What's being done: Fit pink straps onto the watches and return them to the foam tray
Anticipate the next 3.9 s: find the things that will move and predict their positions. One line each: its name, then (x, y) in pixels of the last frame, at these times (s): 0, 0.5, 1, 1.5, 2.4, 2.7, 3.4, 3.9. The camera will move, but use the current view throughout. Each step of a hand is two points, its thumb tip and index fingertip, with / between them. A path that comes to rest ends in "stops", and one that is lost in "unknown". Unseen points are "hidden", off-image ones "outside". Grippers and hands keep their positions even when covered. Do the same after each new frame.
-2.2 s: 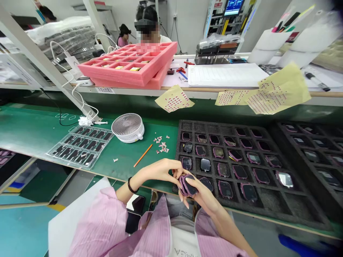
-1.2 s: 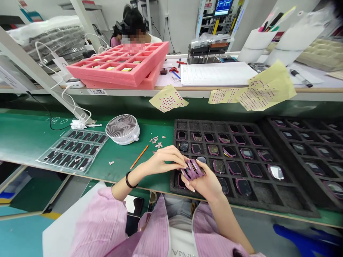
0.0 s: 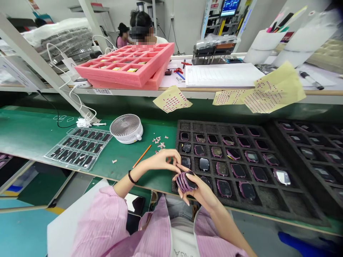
stack of purple watch cases: (186, 182) (193, 171) (196, 165) (196, 165) (207, 165) (211, 164) (223, 148) (233, 149)
left hand: (180, 169)/(177, 164) (164, 144)/(163, 145) (193, 160)/(189, 162) (194, 165)/(189, 165) (199, 173)/(201, 159) (206, 181)/(206, 158) (230, 157)/(233, 142) (238, 159)/(241, 144)
right hand: (187, 173)/(178, 165) (196, 164)/(188, 152) (198, 159)/(197, 146) (194, 160)/(195, 147) (208, 161)/(210, 148) (212, 160)/(212, 146) (229, 144)/(220, 131) (233, 148)/(228, 144)

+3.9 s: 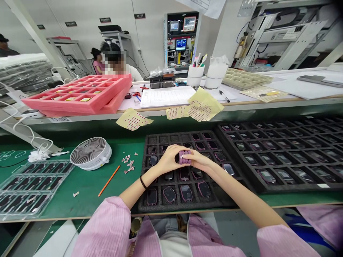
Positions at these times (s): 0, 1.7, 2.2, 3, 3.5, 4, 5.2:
stack of purple watch cases: (184, 157) (189, 154) (189, 154) (179, 139) (174, 137) (174, 135) hidden
right hand: (182, 157)/(181, 153) (185, 153)/(183, 150) (184, 154)/(182, 151) (174, 138)/(175, 136) (170, 137)/(170, 135) (183, 129)/(180, 128) (178, 140)/(175, 138)

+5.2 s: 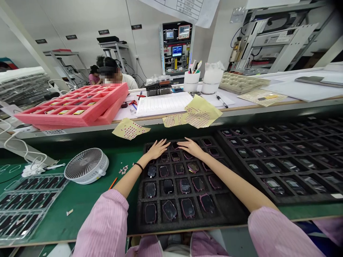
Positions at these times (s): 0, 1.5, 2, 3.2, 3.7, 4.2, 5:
stack of purple watch cases: hidden (211, 135) (217, 148) (221, 181) (185, 197) (176, 191) (170, 194)
left hand: (166, 150)/(170, 144) (213, 141)/(213, 137) (215, 153)/(219, 150) (214, 182)/(224, 171) (163, 197)/(163, 181) (129, 182)/(132, 184) (157, 190)/(159, 194)
right hand: (177, 148)/(174, 146) (207, 194)/(199, 179) (207, 193)/(199, 180) (214, 182)/(210, 162) (183, 190)/(176, 180) (178, 180)/(168, 179) (172, 187)/(166, 174)

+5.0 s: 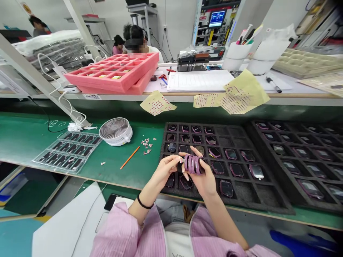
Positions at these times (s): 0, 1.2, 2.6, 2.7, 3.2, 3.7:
left hand: (182, 158)/(181, 163) (156, 139)/(154, 139) (189, 165)/(197, 158) (187, 164)/(196, 158) (148, 154)/(150, 153) (173, 165)/(179, 165)
right hand: (197, 158)/(191, 148) (196, 157)/(191, 146) (200, 165)/(209, 150) (198, 164)/(207, 149) (199, 157)/(201, 145) (188, 155)/(178, 151)

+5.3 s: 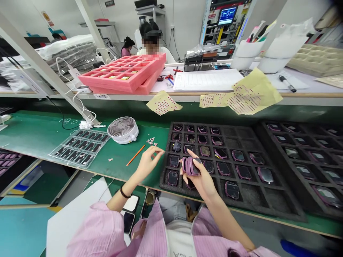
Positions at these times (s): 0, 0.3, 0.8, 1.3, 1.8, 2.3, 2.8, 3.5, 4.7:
stack of purple watch cases: (191, 166) (192, 165) (197, 164) (201, 164) (202, 171) (203, 215) (201, 225) (212, 194) hidden
left hand: (161, 152)/(162, 154) (188, 160)/(187, 163) (191, 165)/(193, 159) (197, 181)/(196, 159) (195, 176)/(204, 165) (208, 224)/(211, 204) (206, 241)/(205, 212) (182, 178)/(185, 170) (233, 127)/(239, 124)
right hand: (192, 159)/(187, 149) (193, 158)/(190, 148) (196, 159)/(198, 148) unknown

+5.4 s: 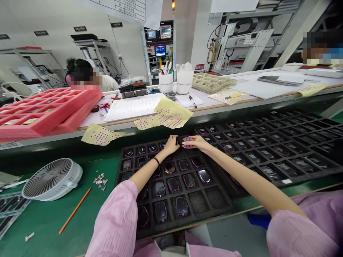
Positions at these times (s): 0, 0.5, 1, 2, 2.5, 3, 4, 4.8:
stack of purple watch cases: (188, 142) (185, 142) (181, 147) hidden hidden hidden hidden hidden
stack of purple watch cases: hidden hidden hidden (166, 153) (155, 159) (143, 162) (129, 165) hidden
left hand: (181, 145)/(181, 136) (187, 148)/(187, 137) (185, 155)/(182, 146) (166, 158)/(166, 150) (153, 163)/(157, 157) (142, 167)/(147, 161) (126, 171)/(133, 162) (129, 218)/(139, 196)
right hand: (183, 143)/(184, 140) (182, 140)/(181, 140) (179, 135)/(179, 135) (183, 169)/(178, 164) (173, 190)/(168, 186) (175, 192)/(170, 189) (167, 196)/(161, 193) (122, 214)/(125, 193)

